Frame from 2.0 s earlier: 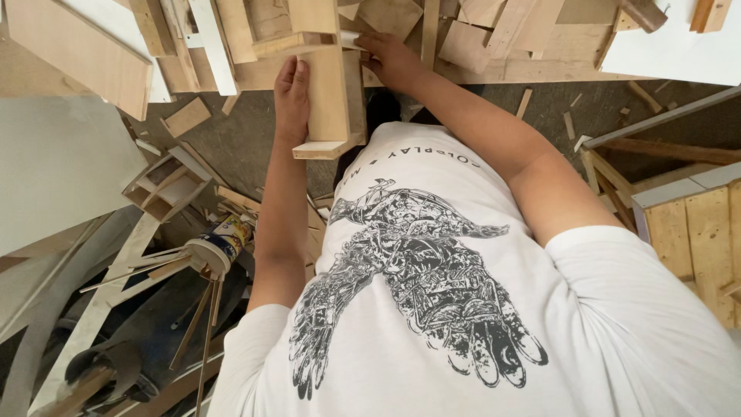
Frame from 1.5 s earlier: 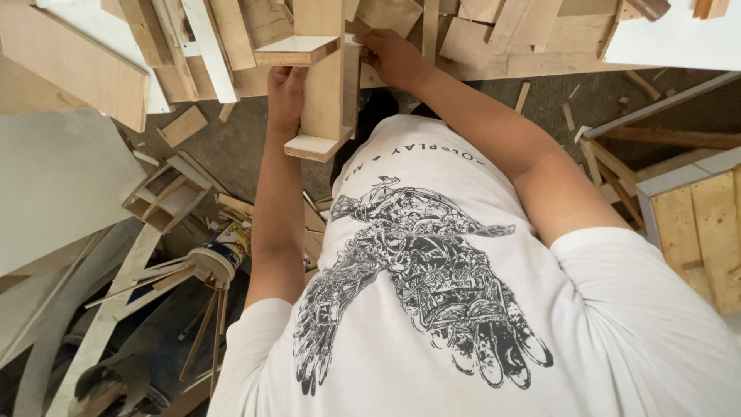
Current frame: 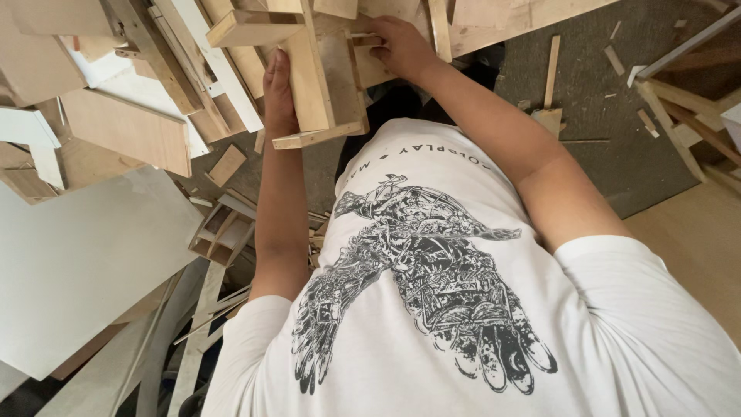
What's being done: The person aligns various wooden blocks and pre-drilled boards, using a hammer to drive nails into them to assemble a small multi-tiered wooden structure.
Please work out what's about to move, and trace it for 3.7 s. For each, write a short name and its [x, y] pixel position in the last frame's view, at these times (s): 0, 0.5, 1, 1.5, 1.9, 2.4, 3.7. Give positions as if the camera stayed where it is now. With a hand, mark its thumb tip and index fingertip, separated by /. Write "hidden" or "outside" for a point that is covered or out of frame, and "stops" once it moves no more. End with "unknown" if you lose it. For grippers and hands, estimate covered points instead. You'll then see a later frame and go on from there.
multi-tiered wooden structure: [310, 70] [306, 67] [315, 61] [344, 59] [352, 59] [346, 56] [368, 47]
small white-faced plywood board: [365, 42] [338, 39] [340, 34] hidden hidden hidden hidden
left hand: [279, 54]/[299, 45] [281, 54]/[290, 36] [286, 50]/[301, 34] [314, 57]/[339, 50] [342, 58]/[339, 42] [357, 59]/[370, 46] [342, 39]/[379, 36]
right hand: [373, 54]/[364, 27] [365, 54]/[356, 44] [366, 54]/[347, 20] [390, 48]/[373, 36] [393, 49]/[376, 38] [394, 56]/[380, 14] [405, 44]/outside

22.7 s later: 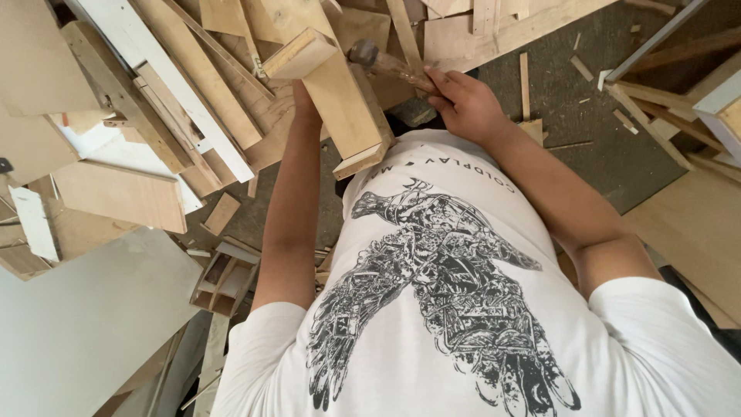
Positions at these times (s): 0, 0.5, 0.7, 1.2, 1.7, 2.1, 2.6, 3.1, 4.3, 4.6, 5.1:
multi-tiered wooden structure: hidden hidden hidden [335, 80] [336, 76] [338, 77] [340, 66] [356, 52] [318, 87] [282, 97] [289, 89]
wooden-handled hammer: [399, 70] [393, 70] [392, 69] [393, 71] [408, 51] [416, 47] outside outside outside stops
small white-faced plywood board: hidden hidden hidden hidden hidden hidden hidden hidden [345, 48] [353, 33] [393, 30]
right hand: [432, 100]/[427, 67] [433, 98]/[426, 66] [433, 98]/[427, 66] [437, 95]/[432, 62] [452, 79]/[452, 47] [456, 75]/[459, 42] [498, 18]/outside outside [364, 69]/[355, 61] [394, 47]/[388, 29] [402, 55]/[423, 20]

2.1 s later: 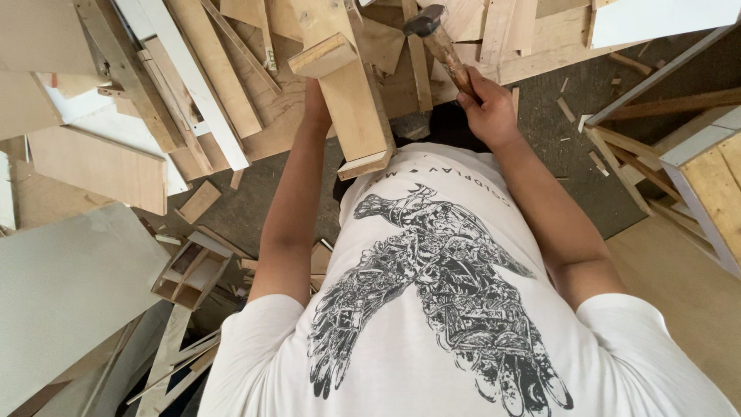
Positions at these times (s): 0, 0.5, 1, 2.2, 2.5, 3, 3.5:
multi-tiered wooden structure: [346, 83] [352, 73] [370, 62] [328, 89] [293, 93] stops
wooden-handled hammer: [448, 56] outside outside outside stops
small white-faced plywood board: hidden hidden hidden [356, 57] [365, 45] [404, 48] [365, 85]
left hand: [327, 61]/[341, 54] [342, 84]/[337, 68] [344, 92]/[339, 77] [348, 95]/[315, 73] [313, 97]/[283, 71] [307, 81]/[271, 68] [306, 89]/[280, 76]
right hand: [460, 96]/[466, 66] [501, 51]/[511, 8] [509, 33]/outside [373, 80]/[365, 71] [402, 63]/[399, 47] [409, 72]/[432, 43] [392, 115]/[383, 93]

